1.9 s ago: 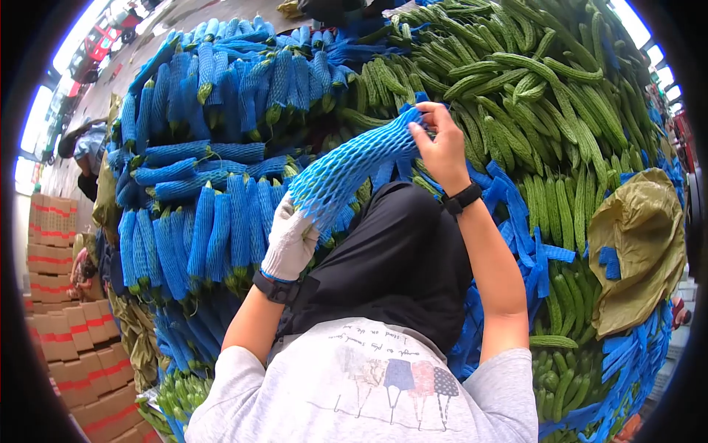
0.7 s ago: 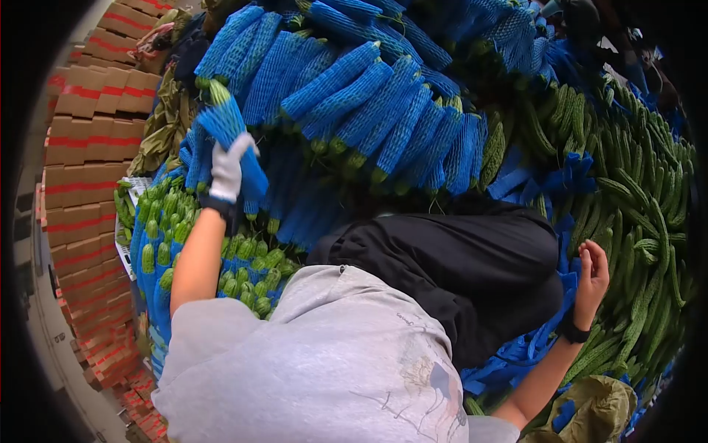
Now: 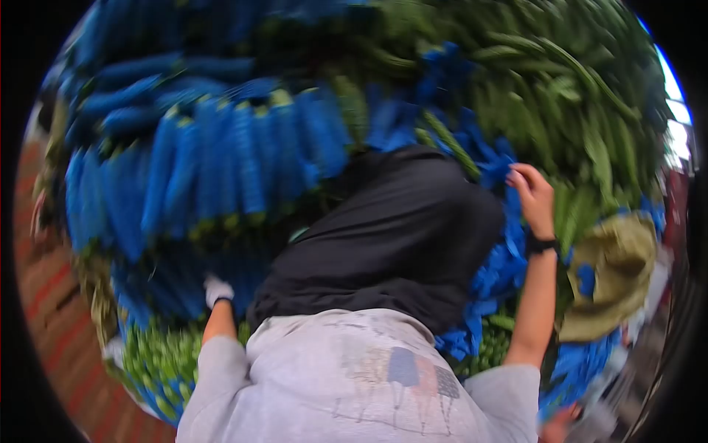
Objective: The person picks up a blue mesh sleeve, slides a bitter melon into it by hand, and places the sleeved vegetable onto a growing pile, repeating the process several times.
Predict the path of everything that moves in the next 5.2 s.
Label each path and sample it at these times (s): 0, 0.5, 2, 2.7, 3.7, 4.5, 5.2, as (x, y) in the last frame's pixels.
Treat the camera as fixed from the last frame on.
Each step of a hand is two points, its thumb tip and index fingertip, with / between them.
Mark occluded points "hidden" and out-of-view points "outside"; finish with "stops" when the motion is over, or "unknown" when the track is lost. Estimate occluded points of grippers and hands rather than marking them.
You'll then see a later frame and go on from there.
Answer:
blue mesh sleeve: hidden hidden (489, 118) (522, 126) (499, 107) (438, 87) (360, 129)
green bitter melon: (450, 142) (450, 142) (450, 142) (450, 142) (450, 142) (445, 139) (495, 139)
left hand: (224, 284)/(206, 273) (264, 236)/(264, 243) (481, 136)/(473, 124) (506, 152)/(481, 171) (454, 128)/(469, 103) (454, 61)/(460, 63) (432, 93)/(418, 83)
right hand: (517, 173)/(513, 168) (464, 206)/(469, 189) (483, 138)/(476, 130) (531, 126)/(533, 123) (515, 163)/(523, 157) (468, 166)/(475, 153) (549, 175)/(559, 162)

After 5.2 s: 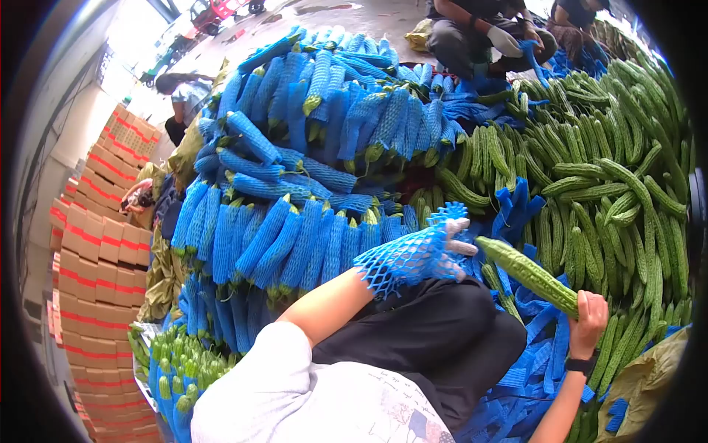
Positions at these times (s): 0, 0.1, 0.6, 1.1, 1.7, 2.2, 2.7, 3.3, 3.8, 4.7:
blue mesh sleeve: (407, 256) (415, 265) (383, 302) (424, 257) (398, 262) (258, 264) (280, 355) (304, 347) hidden hidden
green bitter melon: (529, 275) (519, 287) (467, 261) (448, 248) (391, 262) (257, 252) (281, 352) (304, 344) hidden hidden
left hand: (459, 235)/(463, 224) (461, 263)/(479, 241) (422, 283)/(435, 263) (390, 281)/(401, 259) (320, 248)/(349, 243) (258, 251)/(262, 234) (289, 349)/(287, 341) (311, 342)/(301, 335) (332, 345)/(322, 339) (482, 228)/(488, 219)
right hand: (575, 307)/(582, 292) (577, 304)/(582, 293) (414, 281)/(432, 262) (503, 213)/(503, 209) (462, 270)/(455, 237) (335, 311)/(321, 276) (489, 295)/(488, 284) (499, 297)/(498, 293) (542, 308)/(542, 305) (555, 266)/(558, 270)

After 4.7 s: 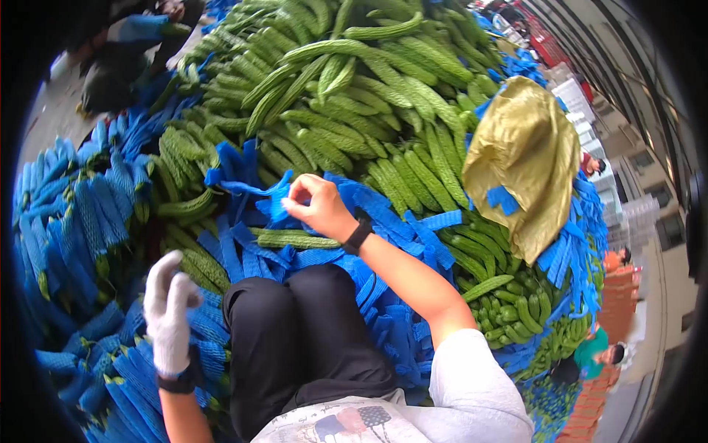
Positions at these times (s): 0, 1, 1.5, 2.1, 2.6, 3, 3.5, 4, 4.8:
blue mesh sleeve: (261, 193) (225, 273) (253, 244) (189, 252) (191, 267) (182, 290) (204, 335) (209, 372) (179, 319)
green bitter melon: (299, 241) (299, 241) (299, 241) (299, 241) (291, 239) (289, 238) (301, 179) (203, 256) (179, 327)
left hand: (176, 275)/(177, 256) (185, 308)/(181, 277) (234, 314)/(232, 305) (204, 278)/(198, 252) (166, 237)/(194, 220) (182, 263)/(176, 240) (203, 321)/(206, 248) (200, 337)/(199, 313) (186, 374)/(165, 345)
right hand: (286, 202)/(294, 200) (256, 222)/(251, 228) (203, 284)/(210, 277) (220, 312)/(215, 300) (309, 235)/(306, 230) (322, 248)/(324, 237) (274, 213)/(267, 212) (192, 321)/(190, 307) (211, 216)/(214, 204)

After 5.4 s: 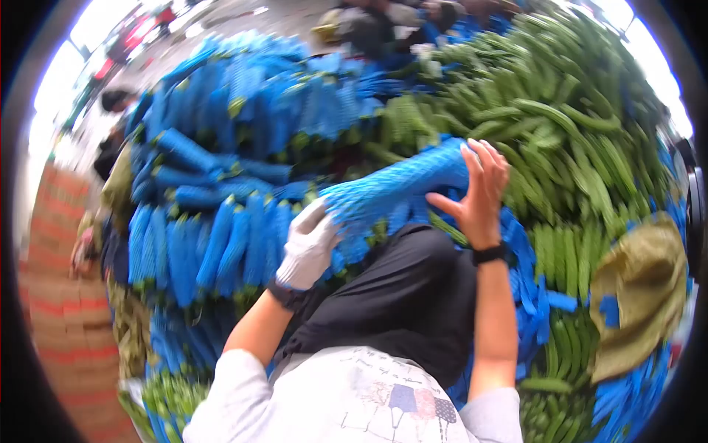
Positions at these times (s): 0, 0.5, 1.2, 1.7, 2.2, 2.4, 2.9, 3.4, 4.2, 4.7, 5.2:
blue mesh sleeve: (396, 186) (316, 185) (166, 355) (161, 335) hidden hidden hidden hidden hidden hidden hidden
green bitter melon: (396, 186) (304, 185) (171, 356) (163, 338) hidden hidden hidden hidden hidden hidden hidden
blue mesh sleeve: hidden hidden hidden hidden hidden (481, 237) (482, 237) (462, 177) (438, 193) (443, 196) (487, 184)
left hand: (338, 216)/(341, 199) (281, 206)/(293, 192) (163, 339)/(162, 344) (179, 345)/(161, 344) (181, 341)/(172, 339) (182, 344)/(178, 350) (325, 271)/(321, 282) (494, 200)/(492, 169) (441, 187)/(450, 175) (425, 196)/(431, 173) (436, 220)/(441, 213)
right hand: (437, 193)/(459, 152) (365, 228)/(358, 186) (386, 244)/(381, 228) (385, 235)/(383, 226) (471, 199)/(469, 198) (508, 228)/(509, 227) (491, 238)/(491, 239) (487, 178)/(484, 171) (456, 182)/(452, 174) (467, 184)/(467, 178) (442, 185)/(451, 183)

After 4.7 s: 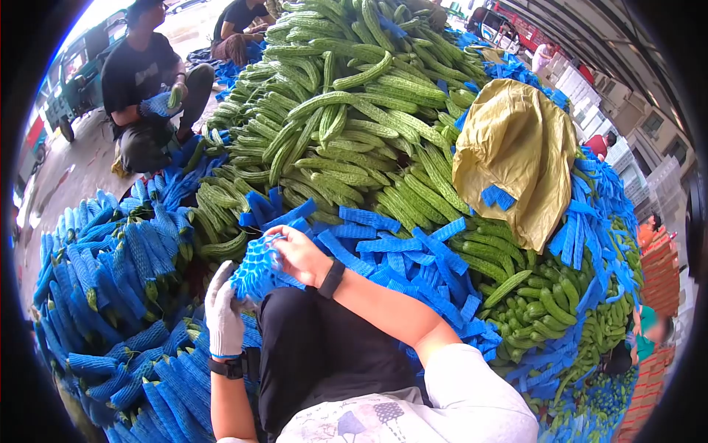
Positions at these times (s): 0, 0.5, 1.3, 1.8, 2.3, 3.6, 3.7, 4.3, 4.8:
blue mesh sleeve: (254, 268) (278, 229) (215, 282) (226, 297) (232, 290) (230, 365) (235, 364) (249, 310) (255, 320)
green bitter melon: hidden hidden hidden (332, 182) (337, 188) (198, 268) (209, 273) (250, 287) (252, 305)
left hand: (235, 287)/(229, 262) (261, 294)/(260, 285) (225, 270)/(225, 255) (219, 264)/(225, 250) (232, 250)/(227, 242) (224, 328)/(221, 308) (232, 327)/(227, 307) (262, 356)/(257, 337) (270, 354)/(267, 339)
right hand: (263, 244)/(261, 238) (237, 269)/(243, 260) (240, 328)/(234, 322) (329, 197)/(327, 189) (330, 184)/(330, 181) (235, 332)/(234, 299) (234, 327)/(239, 305) (246, 247)/(259, 235) (246, 274)/(250, 255)

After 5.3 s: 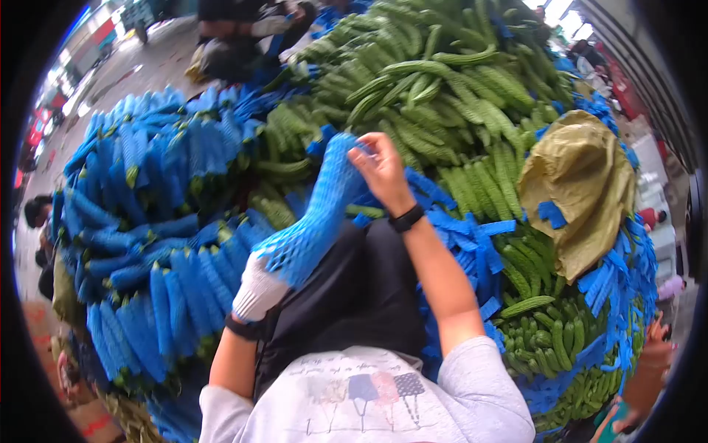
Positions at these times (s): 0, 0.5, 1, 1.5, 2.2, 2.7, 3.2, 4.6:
blue mesh sleeve: (315, 216) (282, 230) (245, 221) (196, 296) (215, 393) hidden hidden hidden
green bitter melon: (324, 203) (283, 230) (245, 221) (192, 299) (213, 393) hidden hidden hidden
blue mesh sleeve: hidden hidden hidden hidden hidden (413, 214) (438, 210) (268, 213)
left hand: (293, 260)/(298, 241) (236, 241)/(257, 223) (258, 225)/(258, 216) (217, 322)/(197, 308) (233, 398)/(215, 399) (238, 383)/(236, 391) (234, 241)/(236, 235) (256, 221)/(236, 195)
right hand: (350, 153)/(360, 140) (332, 216)/(319, 180) (300, 261)/(284, 221) (360, 210)/(357, 209) (358, 215)/(354, 215) (409, 206)/(414, 206) (440, 202)/(440, 197) (272, 211)/(275, 203)

